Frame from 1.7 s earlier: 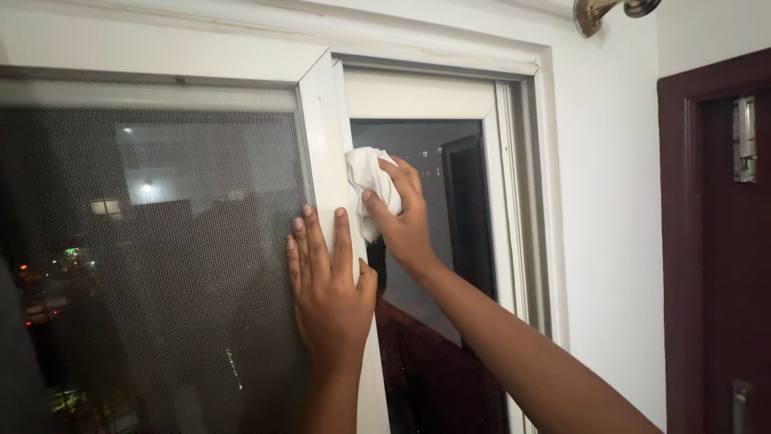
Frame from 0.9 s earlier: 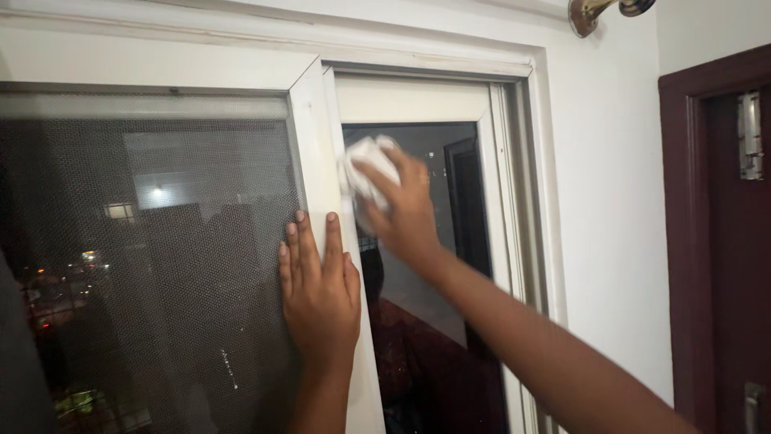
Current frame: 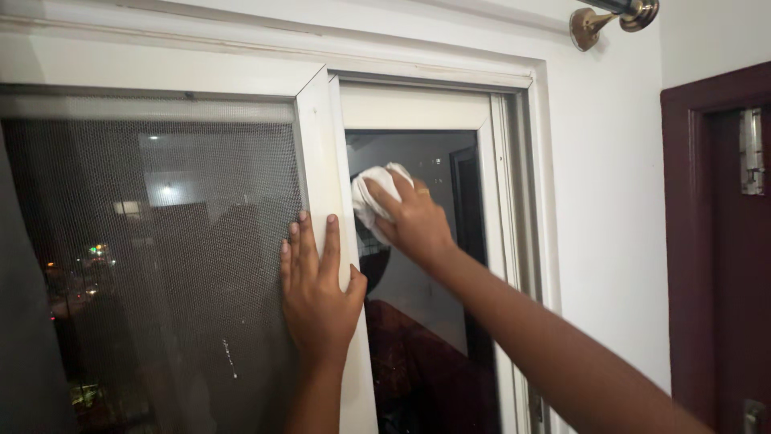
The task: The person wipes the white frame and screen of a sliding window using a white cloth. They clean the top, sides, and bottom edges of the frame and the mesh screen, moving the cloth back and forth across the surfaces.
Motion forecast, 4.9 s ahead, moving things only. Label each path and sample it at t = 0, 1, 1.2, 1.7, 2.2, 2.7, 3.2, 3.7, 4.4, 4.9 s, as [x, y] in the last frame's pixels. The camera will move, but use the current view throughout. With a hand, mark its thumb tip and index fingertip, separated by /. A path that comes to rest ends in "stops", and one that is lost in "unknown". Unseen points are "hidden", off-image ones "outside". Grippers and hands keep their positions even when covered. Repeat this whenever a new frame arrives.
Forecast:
white cloth: [379, 195] [398, 251] [391, 289] [389, 239] [373, 167] [373, 177] [385, 249] [391, 274] [393, 157] [458, 112]
left hand: [348, 266]/[330, 219] [352, 264]/[333, 215] [351, 259]/[331, 211] [360, 260]/[339, 209] [354, 267]/[336, 218] [350, 266]/[331, 222] [355, 263]/[334, 220] [356, 196]/[334, 134] [352, 195]/[346, 139] [349, 199]/[342, 147]
right hand: [377, 219]/[366, 182] [391, 290]/[364, 263] [401, 321]/[368, 313] [393, 268]/[366, 260] [352, 199]/[360, 144] [357, 218]/[359, 154] [371, 277]/[381, 226] [388, 305]/[390, 251] [383, 183]/[387, 126] [456, 133]/[467, 90]

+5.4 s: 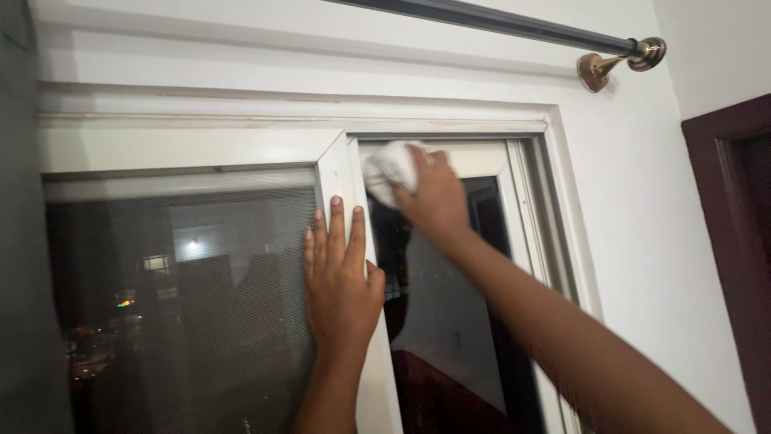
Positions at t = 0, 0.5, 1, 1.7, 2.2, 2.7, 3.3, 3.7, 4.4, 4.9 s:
white cloth: [393, 171] [466, 201] [449, 250] [468, 207] [390, 214] [401, 240] [460, 236] [389, 219] [393, 289] [385, 279]
left hand: [364, 259]/[354, 209] [357, 260]/[342, 208] [356, 259]/[337, 204] [356, 265]/[337, 207] [360, 260]/[347, 206] [361, 262]/[353, 208] [356, 263]/[340, 208] [355, 264]/[339, 207] [351, 270]/[344, 219] [355, 303]/[336, 251]
right hand: [396, 188]/[410, 145] [476, 211]/[477, 175] [451, 264]/[465, 231] [468, 216]/[485, 185] [371, 250]/[373, 215] [399, 257]/[404, 218] [444, 247]/[469, 217] [382, 225]/[384, 196] [374, 311]/[391, 280] [375, 301]/[386, 265]

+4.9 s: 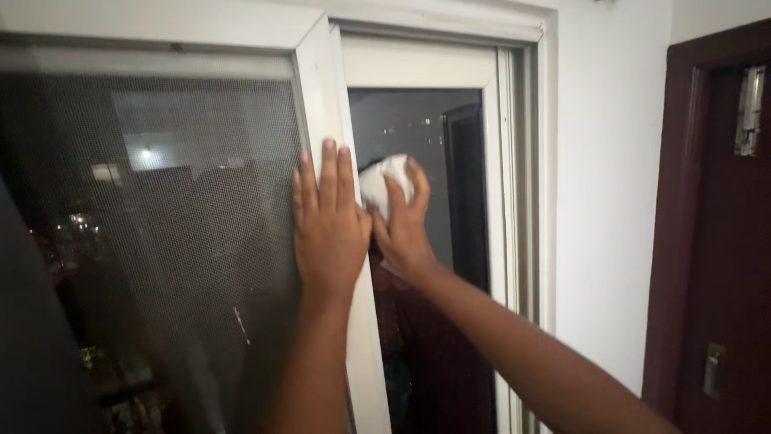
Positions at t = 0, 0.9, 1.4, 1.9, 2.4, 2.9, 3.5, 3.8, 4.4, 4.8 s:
white cloth: [384, 184] [391, 198] [422, 135] [383, 166] [459, 174] [404, 166] [507, 209] [504, 251] [404, 158] [415, 262]
left hand: [357, 204]/[340, 151] [366, 214]/[354, 166] [363, 217]/[354, 170] [362, 221]/[354, 175] [361, 220]/[356, 177] [364, 223]/[359, 179] [359, 223]/[353, 176] [355, 220]/[348, 175] [358, 220]/[352, 173] [365, 227]/[359, 183]
right hand: [373, 206]/[387, 171] [383, 232]/[380, 199] [428, 151]/[430, 117] [375, 203]/[372, 166] [452, 187]/[477, 161] [416, 184]/[401, 156] [510, 224]/[512, 196] [505, 263]/[506, 234] [398, 170]/[404, 143] [406, 280]/[410, 253]

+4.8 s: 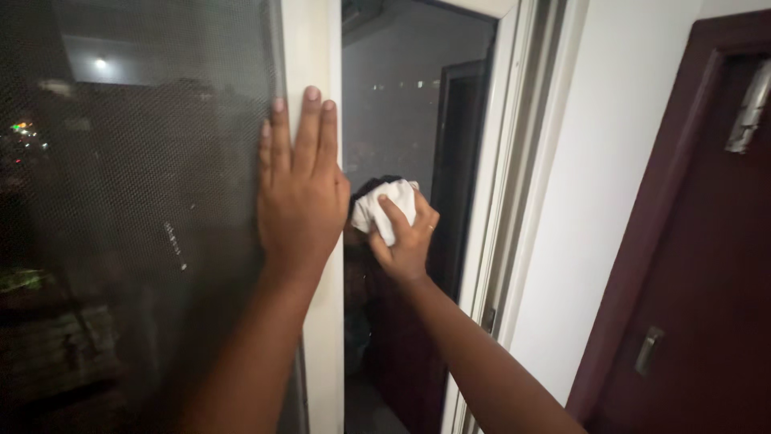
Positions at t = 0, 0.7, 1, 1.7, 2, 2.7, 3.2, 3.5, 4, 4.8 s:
white cloth: [385, 207] [366, 102] [364, 174] [368, 149] [348, 162] [364, 196] [380, 82] [398, 204] [427, 121] [435, 260]
left hand: [332, 160]/[326, 104] [327, 195]/[333, 146] [326, 193]/[329, 140] [324, 200]/[328, 148] [360, 219]/[382, 165] [367, 237]/[382, 198] [382, 143]/[401, 92] [403, 248]/[417, 219] [436, 161]/[449, 132] [416, 281]/[428, 273]
right hand: [374, 226]/[381, 196] [352, 136]/[365, 86] [344, 195]/[354, 157] [362, 179]/[392, 125] [362, 227]/[366, 152] [429, 256]/[456, 157] [430, 259]/[455, 162] [437, 259]/[465, 164] [440, 269]/[471, 178] [462, 244]/[462, 193]

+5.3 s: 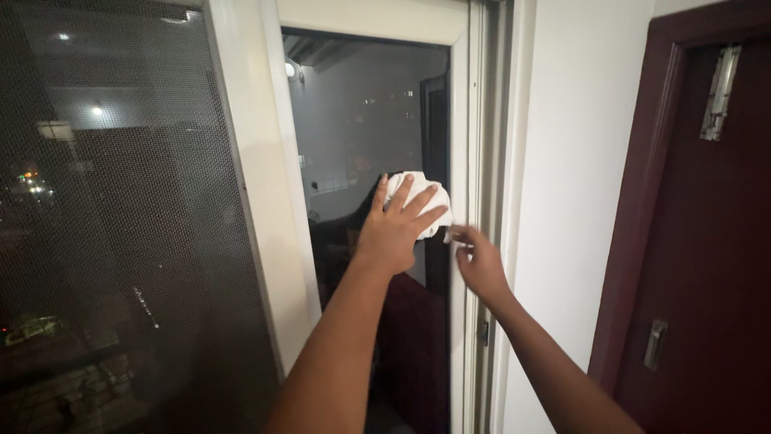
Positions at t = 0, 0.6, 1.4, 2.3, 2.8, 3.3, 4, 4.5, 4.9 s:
white cloth: [418, 203] [404, 218] [416, 225] [457, 211] [453, 280] [459, 157] [456, 272] [454, 154] [456, 219]
left hand: [404, 240]/[441, 205] [381, 245]/[398, 206] [305, 226]/[290, 169] [307, 229]/[288, 165] [303, 227]/[286, 163] [310, 229]/[291, 164] stops
right hand: [447, 252]/[449, 216] [384, 241]/[414, 197] [405, 247]/[411, 219] [444, 237]/[444, 199] [457, 307]/[443, 266] [449, 177]/[456, 140] [456, 293]/[454, 255] [447, 171]/[462, 141] [451, 246]/[460, 206]

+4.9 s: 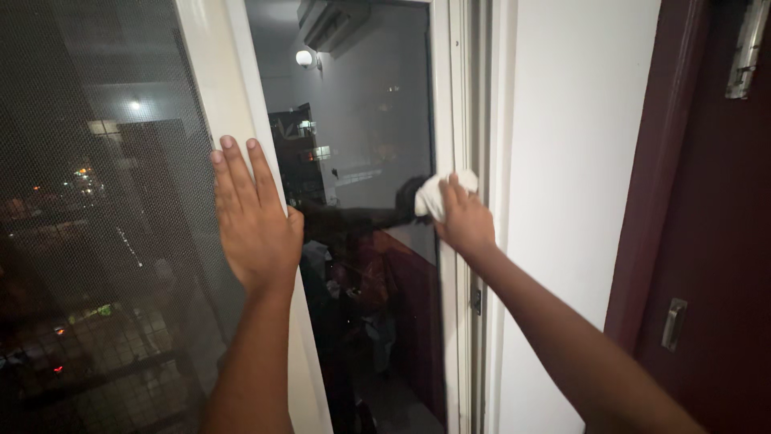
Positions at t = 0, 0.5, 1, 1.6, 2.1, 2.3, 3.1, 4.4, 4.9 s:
white cloth: [441, 194] [434, 226] [461, 155] [466, 189] [448, 136] [450, 170] [446, 257] [315, 229] [345, 296]
left hand: [283, 207]/[249, 143] [280, 206]/[243, 143] [283, 208]/[245, 145] [276, 211]/[242, 147] [275, 210]/[238, 146] [276, 212]/[240, 146] [259, 209]/[237, 150] [283, 267]/[258, 219] [294, 274]/[258, 215]
right hand: [437, 222]/[444, 181] [437, 242]/[445, 207] [470, 183]/[465, 139] [460, 207]/[481, 167] [455, 157]/[450, 124] [458, 188]/[453, 159] [444, 266]/[461, 238] [306, 230]/[312, 207] [339, 303]/[341, 272]

